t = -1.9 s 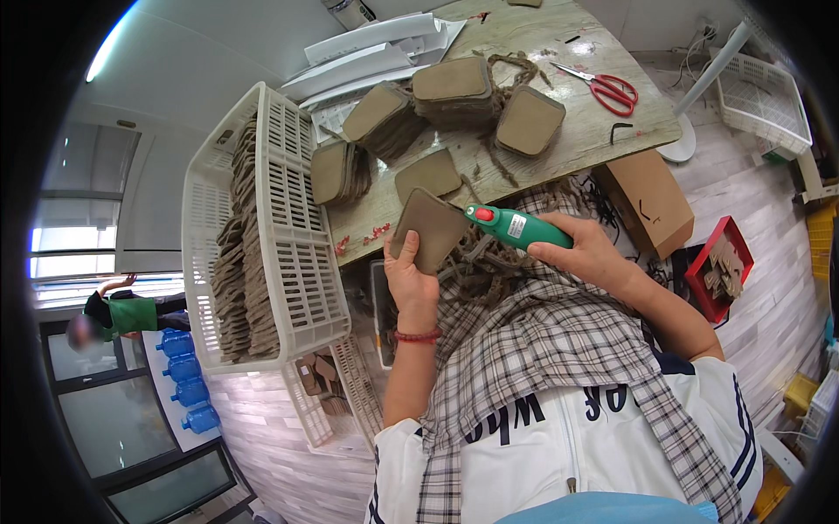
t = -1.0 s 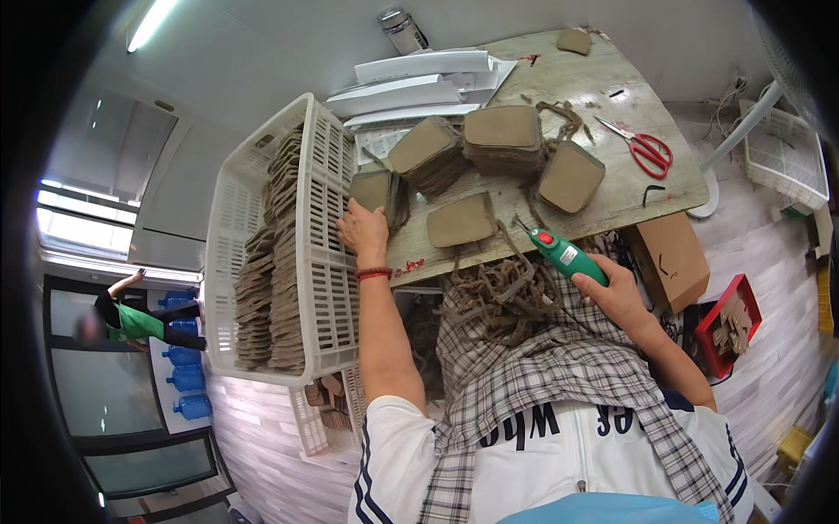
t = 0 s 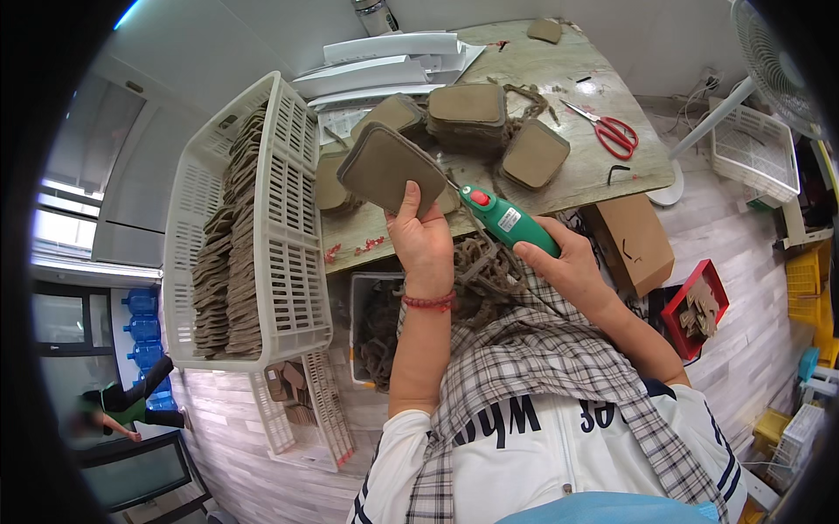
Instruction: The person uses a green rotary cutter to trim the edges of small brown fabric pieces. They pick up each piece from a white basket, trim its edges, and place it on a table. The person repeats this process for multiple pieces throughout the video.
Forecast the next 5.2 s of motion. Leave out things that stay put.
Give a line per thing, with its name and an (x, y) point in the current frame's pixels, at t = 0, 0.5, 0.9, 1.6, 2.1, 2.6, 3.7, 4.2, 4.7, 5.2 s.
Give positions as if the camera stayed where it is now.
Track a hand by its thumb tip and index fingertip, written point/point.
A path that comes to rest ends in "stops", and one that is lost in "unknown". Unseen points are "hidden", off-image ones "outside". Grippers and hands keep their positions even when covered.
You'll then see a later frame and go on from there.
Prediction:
green electric cutter: (509, 220) (514, 210) (521, 203) (541, 245) (527, 244) (534, 259) (498, 270) (541, 245) (515, 235) (511, 217)
brown fabric piece: (391, 170) (426, 178) (451, 200) (458, 244) (473, 259) (447, 265) (474, 298) (424, 172) stops
brown fabric piece: (330, 182) (330, 182) (330, 182) (330, 182) (330, 182) (330, 182) (330, 182) (336, 172) (335, 180) (385, 162)
left hand: (409, 183)/(391, 175) (444, 197)/(423, 182) (464, 222)/(447, 205) (444, 264)/(437, 226) (458, 282)/(456, 242) (423, 267)/(422, 252) (454, 284)/(458, 273) (339, 186)/(320, 178) (341, 189)/(319, 189) (395, 177)/(378, 168)
right hand: (519, 248)/(523, 228) (523, 239)/(528, 219) (532, 232)/(533, 213) (555, 271)/(555, 239) (543, 269)/(540, 248) (551, 276)/(544, 264) (520, 285)/(514, 265) (552, 264)/(549, 252) (532, 254)/(530, 240) (520, 245)/(524, 223)

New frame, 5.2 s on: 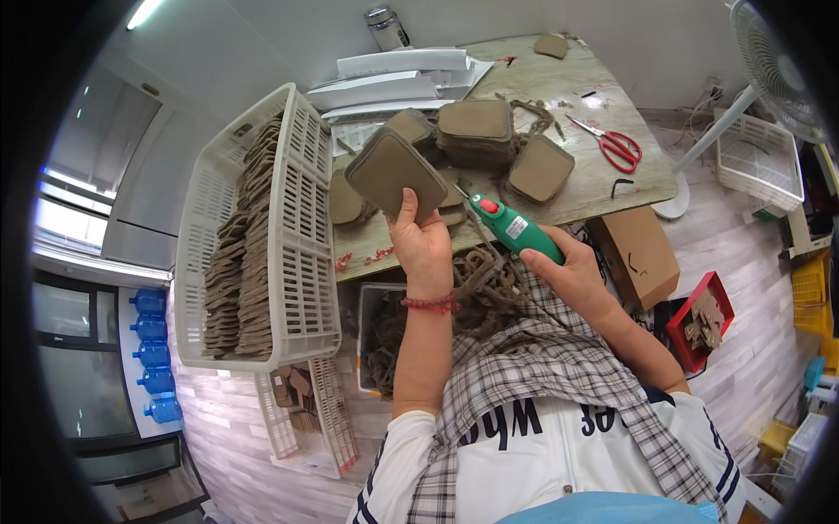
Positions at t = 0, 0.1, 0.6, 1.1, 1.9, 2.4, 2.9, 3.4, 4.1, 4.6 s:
green electric cutter: (515, 229) (514, 229) (517, 218) (523, 204) (533, 253) (525, 256) (529, 275) (516, 281) (531, 254) (522, 248)
brown fabric piece: (396, 176) (399, 173) (425, 176) (455, 197) (454, 252) (457, 279) (436, 282) (455, 292) (414, 207) (428, 196)
left hand: (405, 190)/(389, 181) (409, 187)/(393, 179) (437, 191)/(421, 179) (465, 215)/(446, 201) (444, 266)/(437, 238) (448, 290)/(446, 261) (422, 270)/(418, 261) (446, 283)/(445, 273) (398, 202)/(397, 195) (355, 207)/(324, 205)
right hand: (524, 256)/(528, 235) (524, 257)/(528, 235) (524, 248)/(530, 226) (531, 234)/(535, 214) (547, 280)/(551, 247) (542, 277)/(539, 260) (548, 293)/(543, 276) (535, 298)/(532, 277) (545, 271)/(540, 260) (535, 266)/(534, 256)

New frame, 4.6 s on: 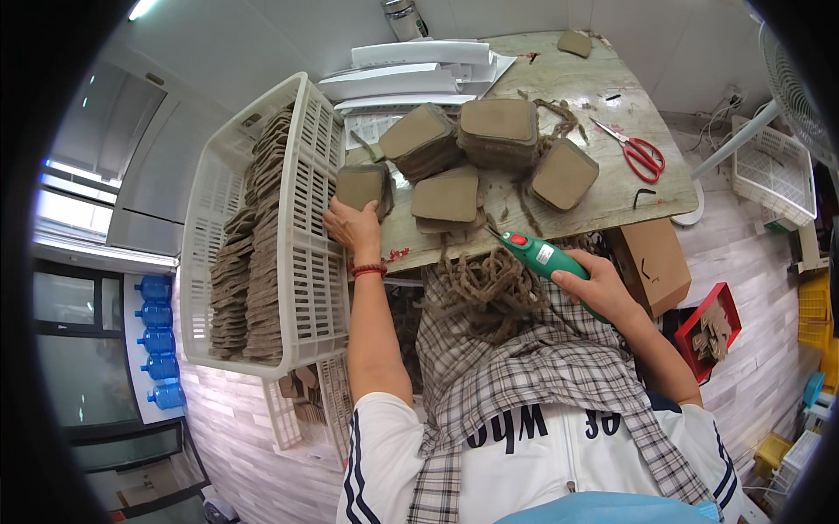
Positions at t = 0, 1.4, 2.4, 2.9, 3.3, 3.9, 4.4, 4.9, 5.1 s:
green electric cutter: (543, 257) (555, 238) (565, 280) (550, 279) (556, 285) (548, 292) (527, 278) (563, 256) (555, 257)
brown fabric piece: (361, 187) (477, 208) (483, 275) (489, 300) (455, 293) (471, 303) (483, 312) (445, 198) (445, 198)
left hand: (368, 203)/(336, 201) (497, 228)/(472, 209) (477, 299)/(477, 260) (474, 321)/(485, 282) (445, 279)/(442, 268) (466, 285)/(464, 275) (476, 292)/(479, 277) (369, 204)/(343, 198) (374, 211)/(339, 211)
right hand: (555, 277)/(554, 266) (562, 270)/(567, 245) (578, 307)/(580, 274) (566, 301)/(561, 281) (573, 304)/(566, 286) (565, 312)/(562, 289) (548, 297)/(541, 276) (574, 275)/(569, 263) (566, 276)/(562, 263)

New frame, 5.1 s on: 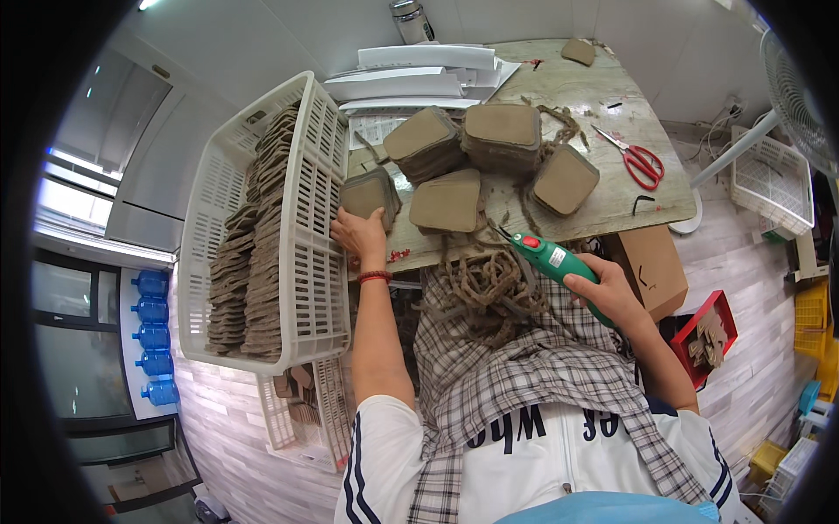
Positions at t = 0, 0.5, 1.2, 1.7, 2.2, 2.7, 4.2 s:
green electric cutter: (556, 261) (526, 254) (543, 252) (555, 250) (558, 284) (543, 280) (525, 295)
brown fabric piece: (367, 196) (396, 219) (454, 221) (477, 254) (475, 287) (484, 304) (489, 321)
left hand: (376, 211)/(342, 210) (408, 227)/(384, 214) (470, 232)/(443, 208) (484, 269)/(469, 237) (462, 303)/(465, 257) (469, 317)/(479, 274) (482, 312)/(483, 298)
right hand: (566, 280)/(563, 268) (537, 281)/(539, 258) (552, 281)/(555, 258) (567, 280)/(567, 256) (574, 310)/(574, 273) (560, 304)/(556, 280) (544, 312)/(537, 289)

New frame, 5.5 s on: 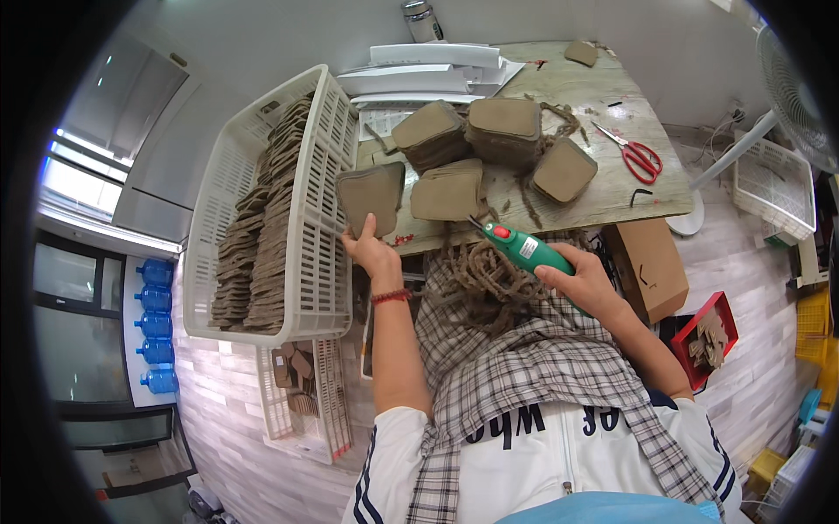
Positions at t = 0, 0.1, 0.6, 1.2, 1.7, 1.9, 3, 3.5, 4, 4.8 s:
green electric cutter: (527, 249) (516, 244) (541, 239) (551, 228) (563, 224) (568, 233) (556, 272) (547, 283) (530, 282) (538, 289)
brown fabric piece: (371, 198) (376, 200) (435, 173) (466, 176) (483, 207) (477, 215) (456, 272) (467, 281) (484, 300) (484, 300)
left hand: (370, 213)/(357, 214) (380, 217)/(365, 209) (438, 190)/(428, 178) (474, 195)/(459, 178) (489, 228)/(473, 205) (477, 235)/(465, 211) (447, 270)/(443, 249) (457, 270)/(456, 259) (477, 289)/(479, 278) (477, 291)/(480, 276)
right hand: (538, 271)/(540, 255) (528, 268)/(531, 249) (548, 267)/(553, 243) (554, 259)/(561, 235) (569, 253)/(572, 230) (576, 261)/(578, 238) (570, 291)/(564, 276) (565, 302)/(561, 279) (549, 303)/(546, 277) (554, 309)/(553, 284)

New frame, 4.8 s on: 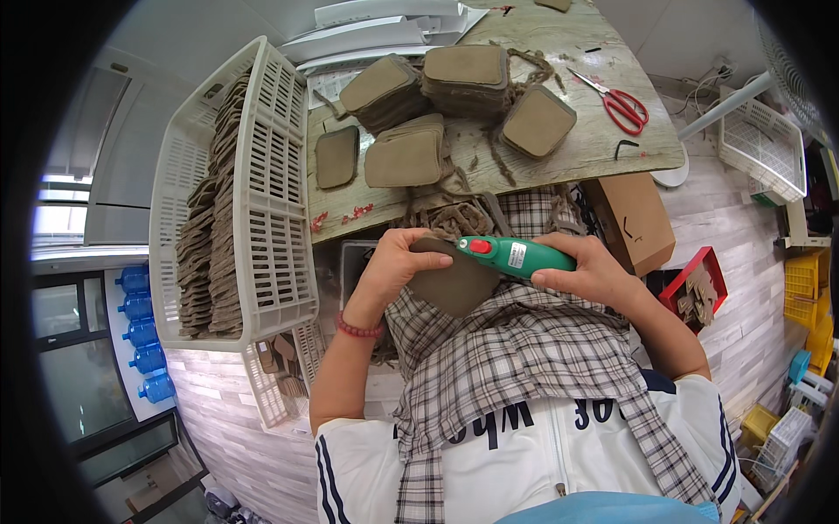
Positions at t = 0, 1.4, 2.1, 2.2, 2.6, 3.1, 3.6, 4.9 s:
green electric cutter: (516, 257) (499, 209) (510, 208) (510, 207) (514, 197) (537, 199) (535, 230) (519, 244)
brown fabric piece: (454, 276) (400, 152) stops
brown fabric piece: (337, 157) (313, 164) (374, 158) (383, 158) (414, 167) (430, 197) (441, 228) (423, 251)
left hand: (448, 263)/(450, 245) (329, 183)/(312, 172) (388, 166)/(368, 151) (400, 167)/(380, 153) (438, 179)/(419, 161) (445, 216)/(437, 191) (437, 249)/(439, 206) (414, 237)/(412, 225)
right hand: (536, 281)/(533, 250) (515, 239)/(516, 211) (520, 241)/(527, 208) (521, 240)/(527, 206) (525, 231)/(531, 198) (549, 233)/(549, 202) (550, 262)/(552, 223) (538, 267)/(535, 237)

